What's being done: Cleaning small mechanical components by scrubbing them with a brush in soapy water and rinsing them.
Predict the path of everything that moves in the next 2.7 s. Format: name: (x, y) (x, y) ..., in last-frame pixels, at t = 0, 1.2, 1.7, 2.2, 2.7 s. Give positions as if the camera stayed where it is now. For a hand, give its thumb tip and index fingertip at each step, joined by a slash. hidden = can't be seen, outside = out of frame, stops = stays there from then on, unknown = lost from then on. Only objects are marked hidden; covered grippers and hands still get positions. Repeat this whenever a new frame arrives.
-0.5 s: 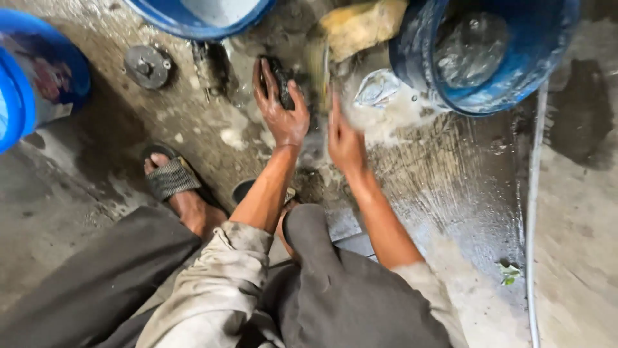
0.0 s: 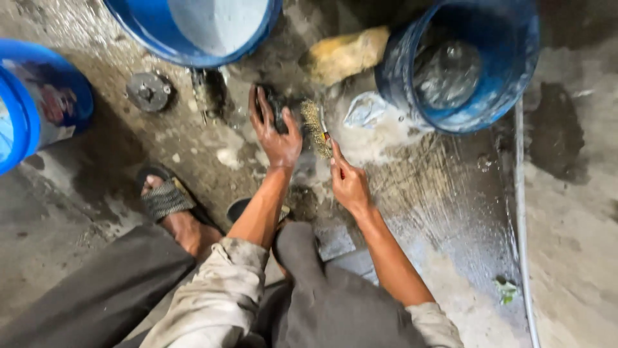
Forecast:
scrub brush with yellowish bristles: (318, 130) (322, 108) (330, 106) (316, 144) (331, 121)
small black mechanical part: (272, 109) (271, 99) (271, 101) (267, 105) (263, 100)
left hand: (287, 106)/(262, 85) (284, 101)/(262, 82) (288, 97)/(275, 101) (281, 102)/(269, 102) (285, 100)/(269, 105)
right hand: (331, 157)/(326, 136) (324, 148)/(327, 126) (315, 151)/(325, 132) (306, 179)/(317, 160) (314, 162)/(327, 145)

